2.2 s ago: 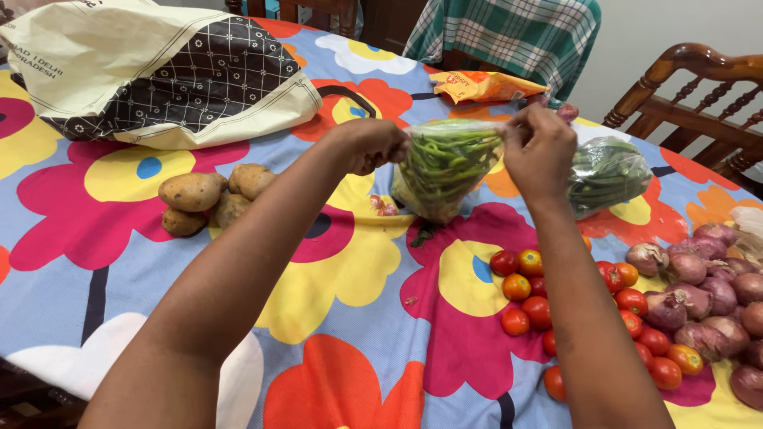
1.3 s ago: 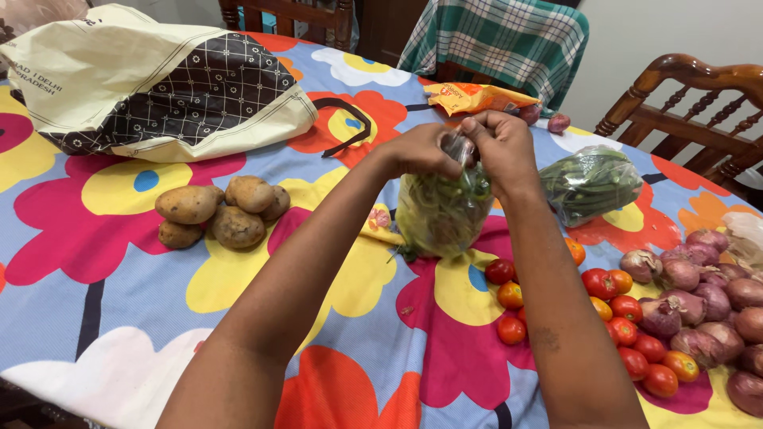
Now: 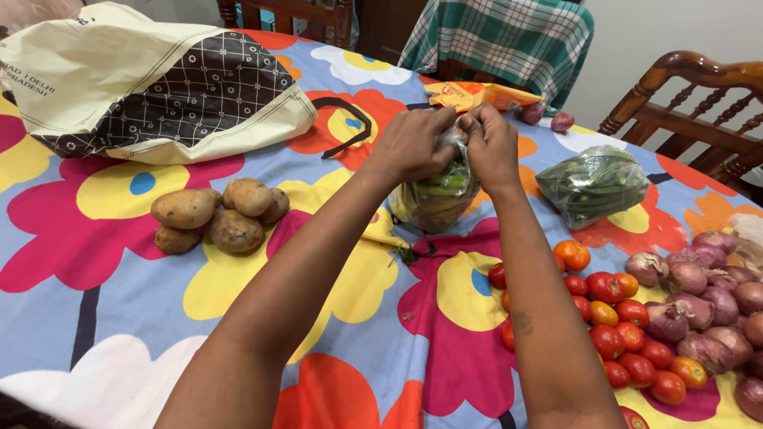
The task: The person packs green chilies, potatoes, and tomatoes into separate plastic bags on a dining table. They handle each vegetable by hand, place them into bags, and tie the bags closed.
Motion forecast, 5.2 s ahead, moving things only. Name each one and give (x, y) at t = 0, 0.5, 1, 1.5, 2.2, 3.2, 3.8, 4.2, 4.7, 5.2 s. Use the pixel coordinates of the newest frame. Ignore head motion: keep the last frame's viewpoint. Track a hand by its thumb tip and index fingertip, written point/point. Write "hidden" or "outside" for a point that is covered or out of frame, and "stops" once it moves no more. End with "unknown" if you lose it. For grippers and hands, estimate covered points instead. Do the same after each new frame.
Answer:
clear bag of green chilies: (434, 191) (441, 193) (434, 191) (432, 187) (437, 187) (434, 188) (433, 188) (453, 187) (461, 197) (467, 204)
left hand: (451, 144)/(449, 118) (448, 141)/(448, 139) (448, 141)/(444, 138) (447, 132)/(448, 138) (436, 141)/(439, 133) (433, 130)/(425, 134) (429, 126)/(427, 132) (476, 114)/(476, 124) (483, 142)/(475, 136) (486, 139)/(470, 146)
right hand: (464, 116)/(466, 124) (461, 120)/(459, 129) (459, 154)/(472, 136) (453, 149)/(464, 132) (482, 165)/(476, 159) (481, 161)/(471, 156) (459, 150)/(468, 150) (483, 100)/(492, 106) (488, 114)/(496, 124) (492, 119)/(492, 127)

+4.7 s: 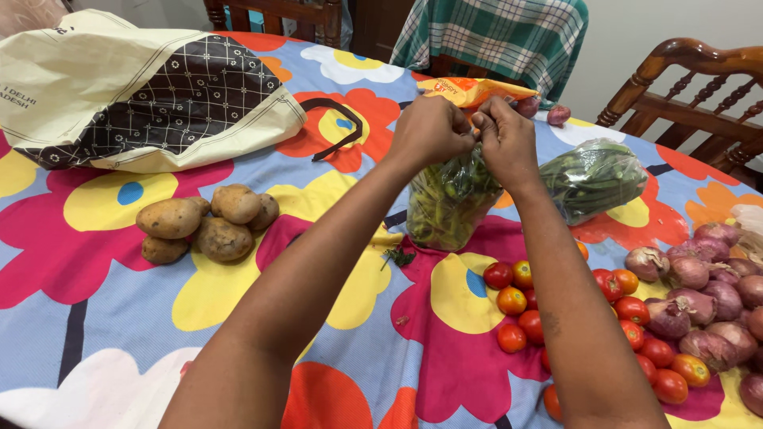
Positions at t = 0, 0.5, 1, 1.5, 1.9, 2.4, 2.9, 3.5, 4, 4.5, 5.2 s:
clear bag of green chilies: (451, 197) (457, 204) (458, 210) (457, 210) (454, 209) (459, 210) (463, 205) (479, 189) (527, 127) (521, 139) (532, 161)
left hand: (471, 140)/(464, 135) (474, 137)/(458, 145) (468, 151)/(471, 144) (471, 149)/(468, 152) (468, 148)/(466, 151) (474, 148)/(466, 144) (452, 175)/(441, 125) (453, 202)/(437, 157) (495, 183)/(477, 113) (493, 188)/(482, 125) (592, 231)/(597, 166)
right hand: (474, 112)/(483, 121) (480, 116)/(481, 125) (482, 128)/(478, 136) (480, 162)/(495, 148) (478, 156)/(481, 150) (479, 154)/(492, 149) (488, 182)/(507, 152) (482, 229)/(532, 154) (522, 169)/(570, 101) (525, 187)/(558, 126) (612, 257)/(644, 200)

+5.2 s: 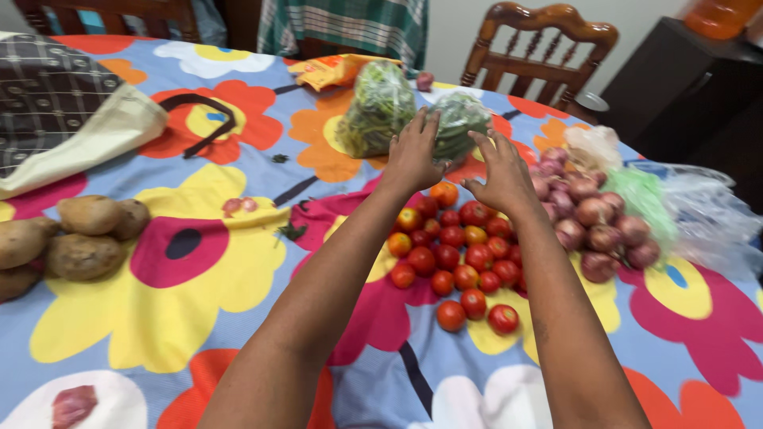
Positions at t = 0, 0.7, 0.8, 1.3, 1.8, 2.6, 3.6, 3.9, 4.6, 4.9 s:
clear plastic bag: (709, 226) (709, 226) (709, 226) (709, 226) outside (646, 212) (620, 186) (597, 191) (584, 192) (586, 188)
left hand: (446, 169)/(435, 112) (557, 229)/(570, 192) (573, 238)/(585, 198) (605, 243)/(610, 211) (591, 237)/(600, 204) (577, 205)/(581, 177) (526, 167)/(511, 156) (616, 225)/(598, 189) (605, 218)/(584, 161) (528, 178)/(555, 148)
right hand: (463, 186)/(473, 133) (633, 236)/(636, 215) (664, 245)/(668, 230) (676, 288)/(664, 270) (691, 268)/(687, 264) (687, 200)/(691, 191) (656, 226)/(652, 221) (609, 228)/(621, 205) (591, 206)/(586, 201) (615, 210)/(623, 194)

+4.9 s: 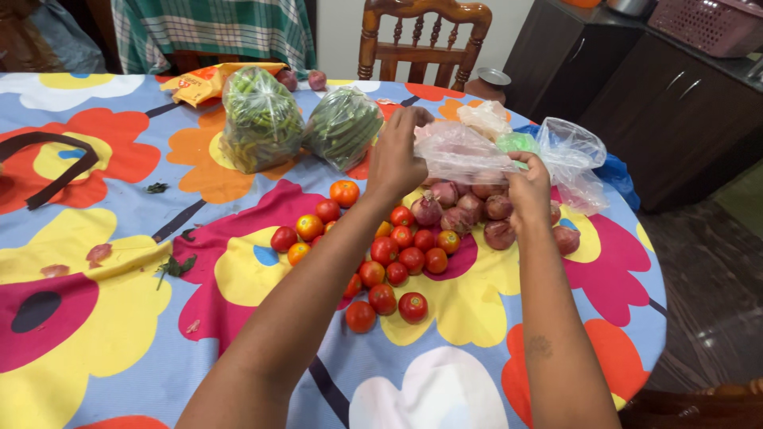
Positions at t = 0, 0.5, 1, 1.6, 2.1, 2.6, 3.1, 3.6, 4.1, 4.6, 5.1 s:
clear plastic bag: (463, 153) (385, 129) (251, 119) outside outside outside outside outside outside outside outside
left hand: (412, 153)/(427, 119) (363, 130)/(345, 102) (223, 140)/(243, 111) outside outside outside outside outside outside outside outside
right hand: (503, 169)/(507, 152) (429, 174)/(433, 142) (269, 174)/(256, 132) (1, 250)/outside outside outside outside outside outside outside outside

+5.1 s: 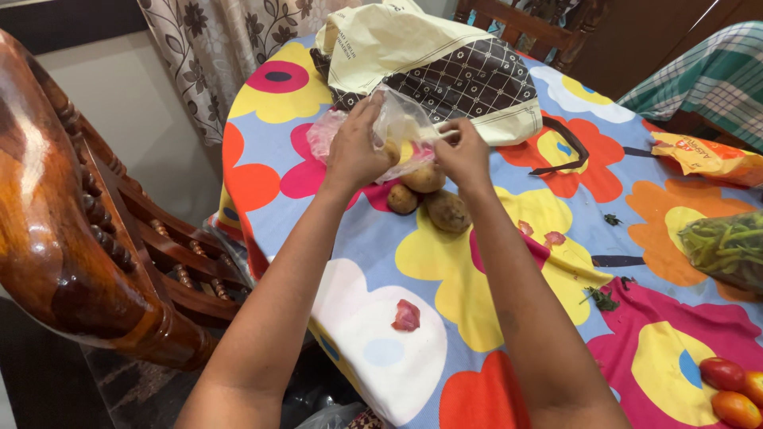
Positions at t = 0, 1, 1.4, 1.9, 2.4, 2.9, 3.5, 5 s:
clear plastic bag: (384, 133) (383, 140) (386, 144) (387, 148) (385, 144) (383, 142) (383, 142) (458, 120)
small tan potato: (403, 131) (393, 149) (398, 162) (407, 165) (396, 156) (399, 159) (397, 163) hidden
large oblong potato: (423, 178) (423, 178) (431, 184) (447, 131) (369, 138) (374, 140) hidden hidden
small dark potato: (403, 199) (403, 199) (403, 199) (403, 199) (403, 199) (438, 146) (373, 136) hidden
left hand: (390, 150)/(382, 95) (378, 154)/(379, 93) (402, 170)/(379, 105) (397, 168)/(384, 104) (365, 139)/(347, 88) (375, 142)/(353, 87) (376, 146)/(356, 86) (436, 92)/(434, 27)
right hand: (432, 146)/(438, 131) (413, 139)/(417, 133) (421, 196)/(428, 177) (454, 134)/(454, 129) (425, 189)/(432, 181) (423, 152)/(437, 141) (439, 220)/(452, 189) (532, 99)/(530, 126)

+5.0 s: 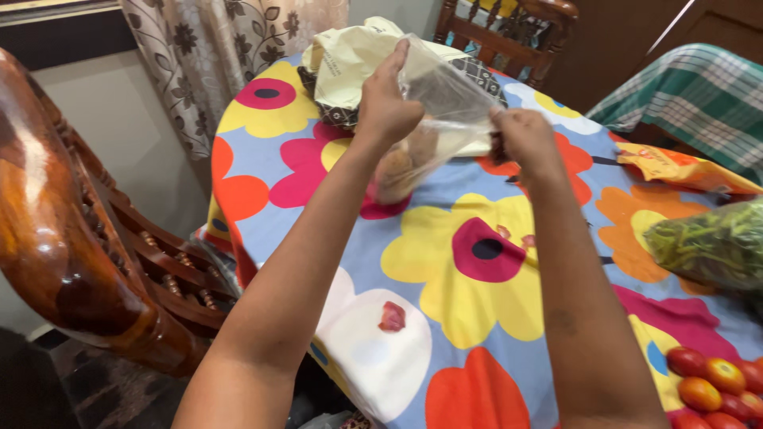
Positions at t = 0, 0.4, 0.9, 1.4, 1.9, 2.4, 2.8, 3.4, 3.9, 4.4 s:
clear plastic bag: (427, 131) (563, 175) (564, 206) (570, 207) (571, 212) (578, 228) (574, 224) (570, 237) (564, 245) (556, 249)
left hand: (404, 106)/(400, 46) (541, 139)/(534, 83) (554, 176)/(552, 127) (564, 185)/(536, 112) (580, 159)/(556, 173) (584, 173)/(556, 191) (627, 192)/(614, 125) (568, 221)/(562, 212) (574, 212)/(554, 179) (542, 247)/(490, 230)
right hand: (493, 111)/(492, 136) (661, 118)/(644, 143) (636, 188)/(670, 180) (578, 224)/(593, 226) (618, 201)/(626, 220) (634, 209)/(652, 203) (618, 225)/(635, 230) (612, 247)/(620, 218) (626, 238)/(623, 242) (607, 234)/(612, 248)

